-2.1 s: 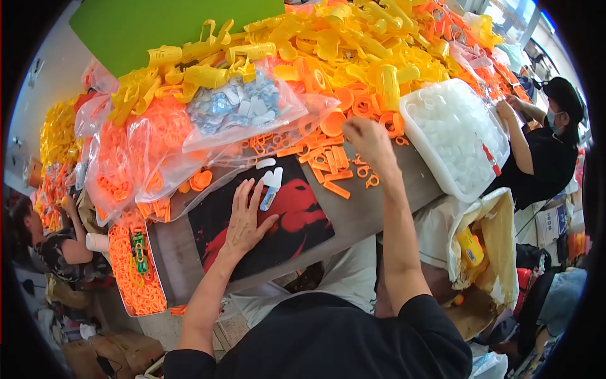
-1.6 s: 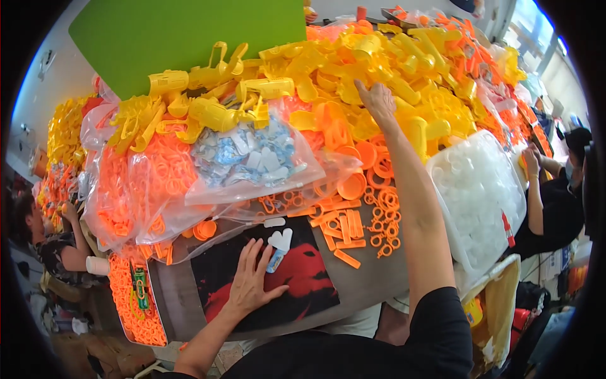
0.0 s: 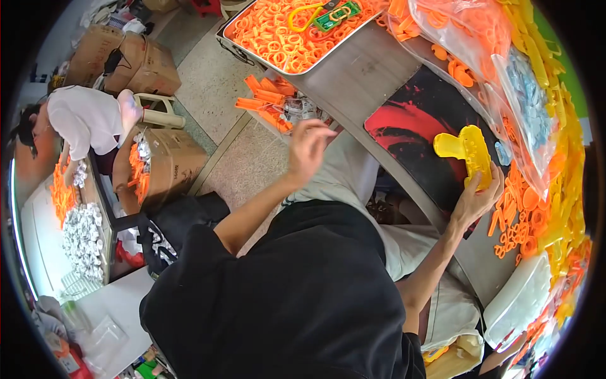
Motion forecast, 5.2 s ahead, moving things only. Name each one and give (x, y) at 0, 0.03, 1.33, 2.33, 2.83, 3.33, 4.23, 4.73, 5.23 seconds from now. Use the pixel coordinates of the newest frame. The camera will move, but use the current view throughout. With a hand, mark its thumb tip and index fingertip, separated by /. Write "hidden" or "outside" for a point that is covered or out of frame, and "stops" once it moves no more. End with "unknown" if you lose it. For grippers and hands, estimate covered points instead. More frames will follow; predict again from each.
white motor unit with tube: hidden hidden (276, 139) (405, 76) (400, 69) (567, 100) (527, 183) (514, 182) (522, 243)
white motor unit with tube: hidden hidden (264, 72) (415, 33) (424, 23) outside (394, 76) stops
orange rectangular battery holder: hidden hidden hidden (431, 73) (442, 95) (478, 130) (493, 155) (497, 175) (486, 211)
orange rectangular battery holder: hidden hidden hidden hidden (437, 63) (447, 48) hidden hidden (375, 44)
left hand: (327, 133)/(337, 127) (314, 134)/(322, 127) (231, 88)/(232, 59) (420, 42)/(417, 23) (424, 24)/(417, 6) outside (555, 161)/(550, 157) (537, 152)/(538, 143) (554, 205)/(562, 192)
right hand: (481, 170)/(494, 163) (481, 170)/(494, 164) (454, 174)/(462, 159) (406, 98)/(432, 81) (391, 75)/(405, 65) unknown

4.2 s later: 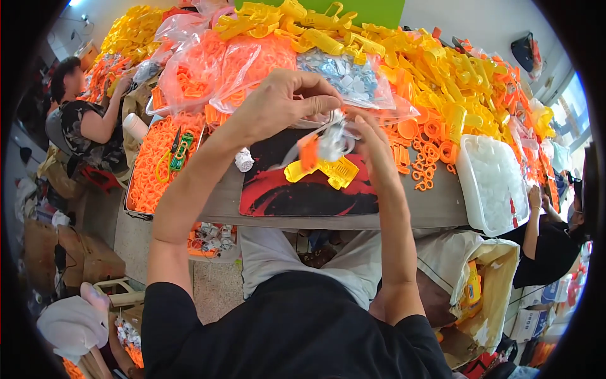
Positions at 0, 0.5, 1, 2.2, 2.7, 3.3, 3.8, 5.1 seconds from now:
yellow toy gun shell half: (331, 171) (331, 171) (331, 171) (300, 150) (305, 148) (296, 148) (306, 145) (297, 153)
white motor unit with tube: (332, 140) (311, 155) (351, 175) (334, 180) (333, 182) (320, 172) (320, 172) (326, 165)
orange rectangular battery holder: (309, 152) (317, 160) (322, 188) (377, 182) (378, 182) (342, 171) (370, 165) (293, 170)
left hand: (334, 102)/(336, 103) (315, 118)/(314, 111) (367, 121)/(368, 104) (295, 153)/(294, 142) (299, 152)/(299, 141) (305, 161)/(301, 155) (311, 158)/(305, 150) (292, 186)/(296, 165)
right hand: (361, 116)/(346, 109) (341, 125)/(333, 113) (371, 128)/(362, 136) (319, 163)/(323, 163) (318, 163)/(325, 164) (331, 156)/(339, 143) (376, 172)/(385, 165) (314, 173)/(323, 150)

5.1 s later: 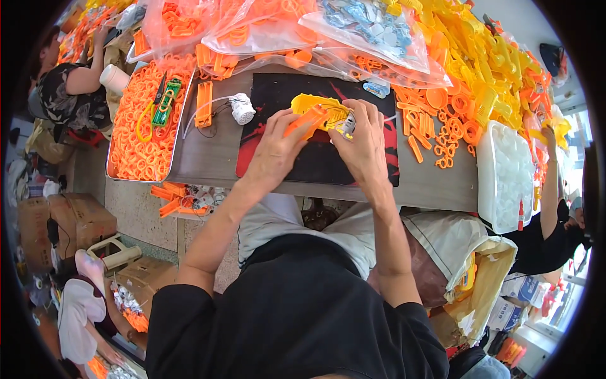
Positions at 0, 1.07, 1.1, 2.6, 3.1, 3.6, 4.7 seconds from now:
yellow toy gun shell half: (322, 111) (351, 133) (351, 133) (351, 133) (351, 133) (351, 133) (343, 118)
white motor unit with tube: (347, 123) (348, 140) (346, 141) (361, 123) (336, 104) (344, 95) (336, 101)
orange rectangular battery holder: (307, 124) (311, 126) (310, 125) hidden (302, 132) (305, 134) (303, 144)
left hand: (303, 143)/(311, 119) (308, 141)/(315, 122) (308, 139)/(314, 120) (346, 127)/(358, 104) (335, 121)/(340, 91) (340, 113)/(341, 83) (333, 113)/(336, 87)
right hand: (332, 131)/(346, 106) (338, 114)/(332, 105) (340, 115)/(334, 105) (370, 100)/(365, 124) (365, 132)/(370, 123) (347, 150)/(354, 151) (335, 124)/(334, 118)

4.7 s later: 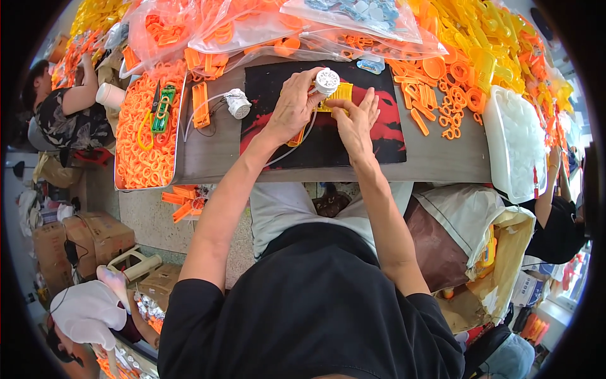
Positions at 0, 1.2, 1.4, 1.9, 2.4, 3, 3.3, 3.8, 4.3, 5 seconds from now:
white motor unit with tube: (326, 83) (337, 84) (341, 83) (341, 84) (349, 90) (351, 95) (350, 95) (348, 95) stops
orange rectangular battery holder: (299, 131) (299, 122) (299, 120) (294, 124) (300, 126) (322, 109) (317, 116) (315, 125) (310, 126) (307, 128)
small orange ring trigger: hidden hidden hidden hidden hidden (436, 125) (352, 124) (344, 137) (341, 137) (328, 126)
left hand: (325, 96)/(323, 70) (325, 90)/(334, 66) (329, 93)/(341, 70) (326, 94)/(339, 72) (329, 99)/(337, 85) (328, 114)/(317, 94) (318, 114)/(312, 104) (323, 106)/(317, 98) (322, 106)/(317, 94) (330, 105)/(317, 93)
right hand: (330, 107)/(328, 101) (334, 114)/(354, 73) (334, 112)/(354, 71) (330, 111)/(354, 72) (332, 116)/(355, 79) (434, 129)/(438, 131) (356, 125)/(362, 125) (353, 143)/(352, 128) (347, 146)/(346, 136) (338, 135)/(328, 118)

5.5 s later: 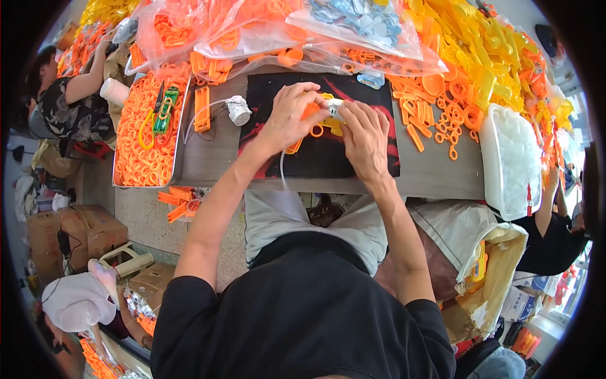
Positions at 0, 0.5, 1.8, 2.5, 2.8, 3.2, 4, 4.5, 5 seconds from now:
yellow toy gun shell half: (327, 118) (315, 103) (234, 97) (216, 92) stops
white motor unit with tube: (335, 108) (335, 110) (253, 94) (234, 85) stops
white motor unit with tube: (238, 110) (238, 110) (145, 29) (312, 96) (312, 109) (306, 95) (301, 65) (395, 94) (361, 141)
orange rectangular battery holder: (303, 128) (312, 115) (225, 110) (202, 106) stops
orange rectangular battery holder: (202, 108) (202, 108) (202, 45) (368, 107) (368, 107) (368, 107) (316, 85) (371, 78) (388, 117)
yellow toy gun shell half: hidden hidden hidden hidden hidden hidden (316, 121) (318, 115) (306, 109)
left hand: (325, 118)/(323, 106) (320, 132)/(326, 120) (135, 51)/(135, 36) (308, 105)/(303, 79) (308, 120)/(304, 98) (303, 109)/(301, 85) (299, 84)/(300, 55) (297, 115)/(281, 97) (294, 96)/(287, 93)
right hand: (348, 125)/(345, 107) (337, 120)/(341, 112) (259, 112)/(257, 82) (444, 60)/(443, 56) (431, 15)/(434, 19) outside/(441, 5) (325, 59)/(325, 51) (440, 71)/(416, 51) (326, 122)/(333, 120)

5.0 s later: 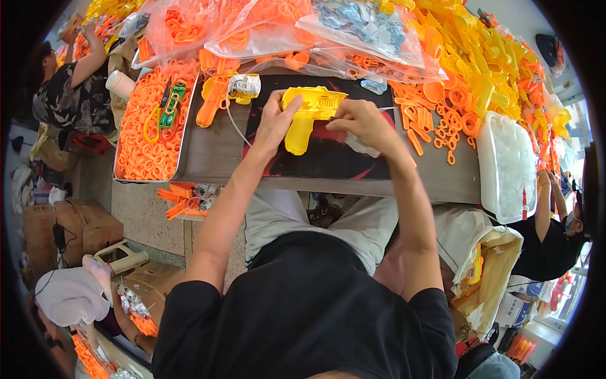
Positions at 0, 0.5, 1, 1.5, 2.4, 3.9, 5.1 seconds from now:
white motor unit with tube: (363, 144) (350, 139) (355, 144) (347, 108) stops
orange rectangular battery holder: (390, 121) (398, 148) (403, 153) (381, 136) (364, 97) (385, 111) (303, 106)
yellow toy gun shell half: (311, 112) (319, 100) (321, 113) (317, 105) (323, 102) stops
left hand: (300, 99)/(293, 95) (311, 107)/(307, 97) (317, 115)/(314, 106) (321, 115)/(315, 114) (321, 96)/(316, 94) (324, 84)/(317, 82) (307, 122)/(310, 107)
right hand: (331, 125)/(337, 124) (334, 117)/(338, 115) (336, 118)/(339, 119) (382, 125)/(394, 115) (369, 110)/(387, 99) (395, 122)/(402, 120) (353, 124)/(356, 108)

